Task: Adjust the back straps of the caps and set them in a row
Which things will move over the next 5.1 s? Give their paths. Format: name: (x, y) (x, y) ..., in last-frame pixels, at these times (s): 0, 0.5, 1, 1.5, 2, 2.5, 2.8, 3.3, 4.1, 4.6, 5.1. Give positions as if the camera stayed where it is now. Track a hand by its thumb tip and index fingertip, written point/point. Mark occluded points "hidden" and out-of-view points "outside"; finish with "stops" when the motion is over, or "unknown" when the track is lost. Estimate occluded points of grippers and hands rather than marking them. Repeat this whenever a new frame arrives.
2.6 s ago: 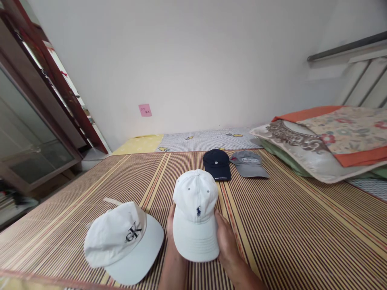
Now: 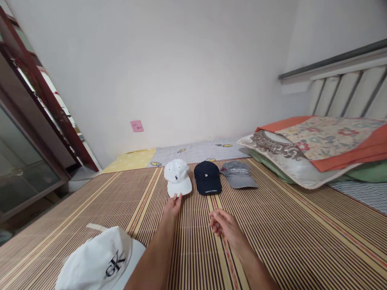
right hand: (212, 210)/(209, 217) (205, 214)/(204, 222) (204, 233)/(206, 241) (210, 255)/(207, 254) (214, 275)/(210, 273) (211, 278)/(210, 275) (210, 289)/(209, 287) outside/(209, 286) outside/(209, 288) outside/(208, 289) (243, 269)/(237, 276)

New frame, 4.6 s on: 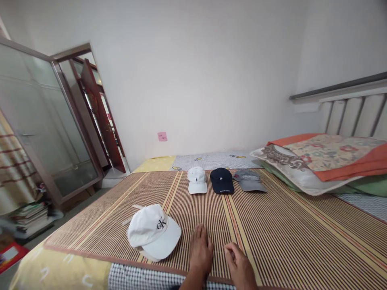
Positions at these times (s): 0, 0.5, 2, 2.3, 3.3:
left hand: (208, 239)/(204, 227) (209, 239)/(205, 226) (198, 252)/(201, 249) (174, 254)/(175, 250) (172, 251)/(173, 247)
right hand: (224, 248)/(223, 250) (248, 235)/(245, 243) (237, 252)/(236, 255) stops

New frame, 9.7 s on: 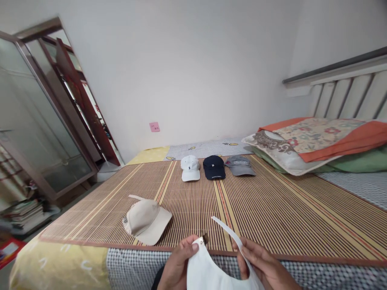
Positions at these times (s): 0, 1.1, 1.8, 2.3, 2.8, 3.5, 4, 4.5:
white cap with black CK logo: (216, 274) (217, 231) (212, 198) (211, 198) (203, 199) (204, 204) (202, 210) (202, 210)
left hand: (198, 245)/(197, 247) (206, 198)/(207, 197) unknown
right hand: (239, 245)/(235, 251) (228, 194)/(222, 197) (233, 167)/(229, 169) (227, 173)/(228, 184) (226, 176)/(223, 176) (218, 199)/(216, 204) (220, 197)/(220, 201) (217, 190)/(215, 187)

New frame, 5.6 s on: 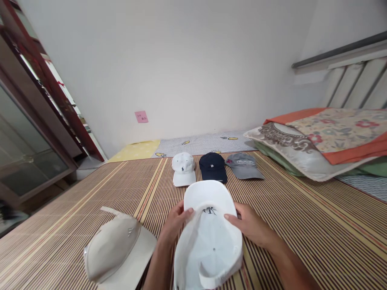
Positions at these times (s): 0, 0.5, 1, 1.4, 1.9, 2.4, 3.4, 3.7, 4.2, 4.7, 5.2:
white cap with black CK logo: (207, 234) (209, 225) (198, 221) (201, 218) (208, 219) (213, 219) (209, 220) (212, 229) (211, 231) stops
left hand: (195, 210)/(195, 203) (187, 212)/(187, 212) (177, 208)/(180, 202) (178, 212)/(173, 197) (182, 209)/(180, 196) (183, 202)/(183, 197) (184, 201)/(186, 198) (190, 206)/(192, 203) (193, 209)/(190, 216) (186, 206)/(187, 207) (185, 228)/(189, 221)
right hand: (224, 214)/(221, 214) (228, 207)/(225, 207) (221, 225)/(222, 220) (229, 208)/(232, 216) (233, 206)/(239, 216) (241, 215)/(245, 227) (235, 213)/(237, 221) (237, 216)/(241, 224) (237, 222)/(230, 214) (235, 216)/(230, 214) (232, 222)/(224, 215)

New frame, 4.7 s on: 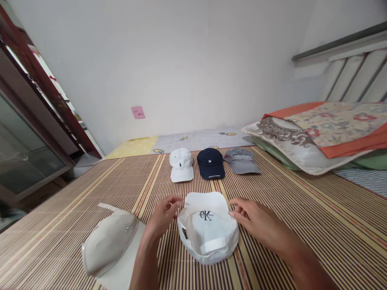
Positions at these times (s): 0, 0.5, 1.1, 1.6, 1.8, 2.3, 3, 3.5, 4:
white cap with black CK logo: (207, 228) (207, 228) (208, 228) (210, 219) (208, 218) (210, 216) stops
left hand: (182, 201)/(184, 203) (181, 223)/(186, 216) (191, 220)/(189, 225) (190, 204)/(187, 210) (188, 202)/(184, 208) (188, 205)/(185, 210) (193, 208)/(189, 214) (196, 208)/(192, 213) (199, 214)/(194, 217)
right hand: (232, 210)/(227, 208) (228, 216)/(221, 210) (225, 247)/(220, 242) (227, 227)/(228, 232) (224, 220)/(225, 223) (224, 202)/(227, 206) (232, 193)/(229, 191) (223, 226)/(230, 231) (225, 214)/(224, 211)

